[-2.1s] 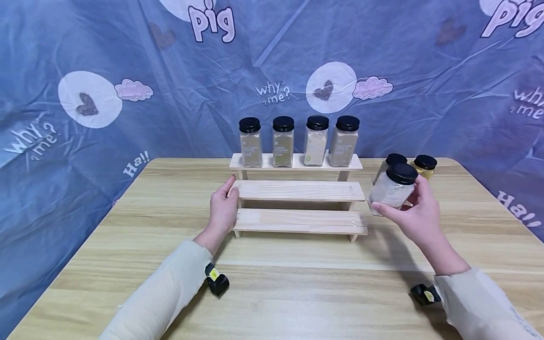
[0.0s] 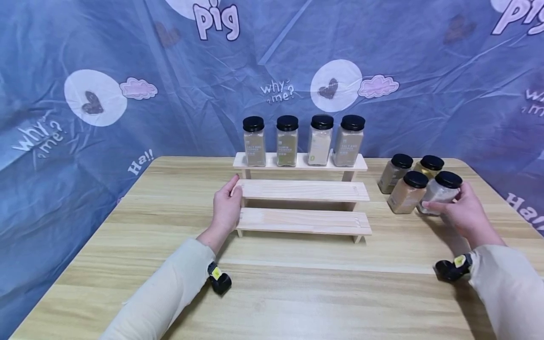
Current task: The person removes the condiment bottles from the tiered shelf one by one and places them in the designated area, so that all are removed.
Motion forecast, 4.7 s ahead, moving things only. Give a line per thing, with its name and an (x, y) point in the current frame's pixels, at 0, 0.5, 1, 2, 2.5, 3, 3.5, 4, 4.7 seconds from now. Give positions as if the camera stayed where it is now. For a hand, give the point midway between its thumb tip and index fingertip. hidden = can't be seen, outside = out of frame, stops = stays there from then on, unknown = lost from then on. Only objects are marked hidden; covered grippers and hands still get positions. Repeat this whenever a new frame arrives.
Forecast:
black-lidded jar of greyish-beige spice: (348, 142) (348, 142) (348, 142) (349, 141) (349, 141) (348, 141) (357, 142) (385, 150) (422, 181)
right hand: (441, 195) (444, 187) (463, 149) (361, 135) (356, 135) (356, 134) (366, 136) (393, 146) (434, 176)

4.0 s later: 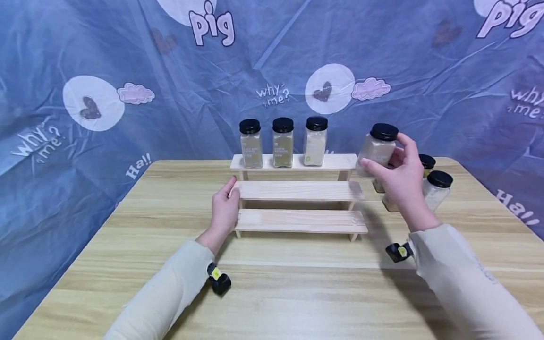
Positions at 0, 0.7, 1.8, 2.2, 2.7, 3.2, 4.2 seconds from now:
black-lidded jar of greyish-beige spice: (377, 150) (413, 179) (419, 203) (416, 208) stops
right hand: (385, 146) (425, 174) (435, 201) (430, 206) (427, 209) (426, 206) (381, 140)

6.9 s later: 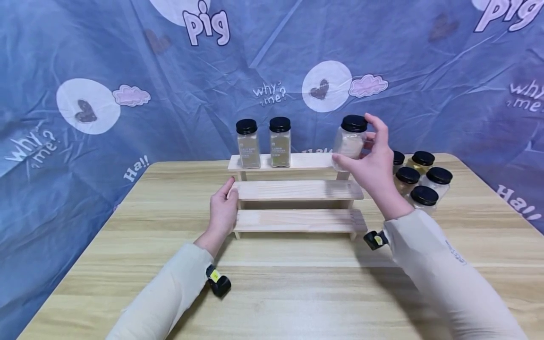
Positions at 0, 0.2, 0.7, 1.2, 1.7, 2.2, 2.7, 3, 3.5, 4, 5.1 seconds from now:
black-lidded jar of cream powder: (348, 142) (364, 145) (410, 159) (457, 167) (472, 188) (457, 202) (449, 208) stops
right hand: (358, 134) (374, 137) (425, 148) (464, 163) (481, 184) (466, 201) (456, 208) (451, 207) (453, 201) (468, 147) (300, 132)

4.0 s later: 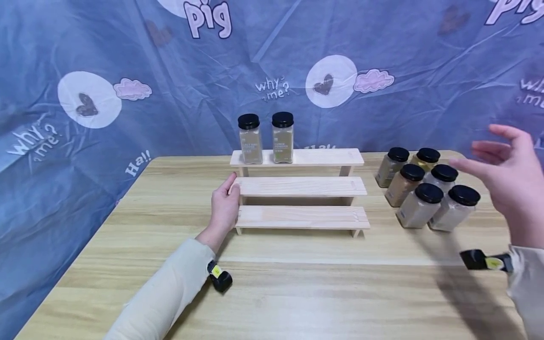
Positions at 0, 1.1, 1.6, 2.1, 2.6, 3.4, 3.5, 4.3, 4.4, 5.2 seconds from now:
black-lidded jar of olive-brown spice: (282, 137) (282, 137) (282, 138) (282, 137) (285, 137) (320, 130) (327, 132) (386, 155) (389, 159) (436, 196)
right hand: (477, 145) (303, 128) (286, 131) (286, 134) (289, 133) (325, 128) (333, 128) (395, 152) (401, 156) (451, 194)

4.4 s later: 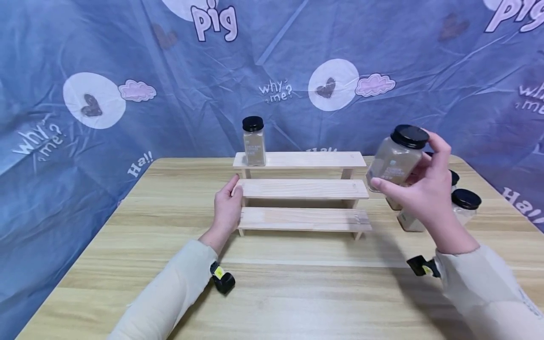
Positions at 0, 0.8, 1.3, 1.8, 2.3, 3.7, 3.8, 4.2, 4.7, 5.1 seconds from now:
black-lidded jar of olive-brown spice: (396, 161) (443, 197) (449, 216) (444, 224) (438, 231) (433, 230) stops
right hand: (405, 159) (454, 196) (456, 218) (452, 226) (448, 228) (466, 217) (474, 207) (445, 162) (373, 148) (330, 141)

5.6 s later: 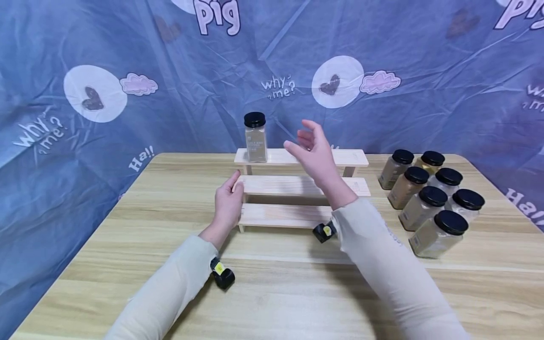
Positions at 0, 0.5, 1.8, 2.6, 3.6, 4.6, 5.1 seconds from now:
black-lidded jar of tan spice: (256, 137) (256, 137) (260, 139) (283, 142) (343, 150) (452, 183) hidden
right hand: (299, 130) (269, 135) (266, 140) (289, 142) (351, 149) (463, 182) unknown

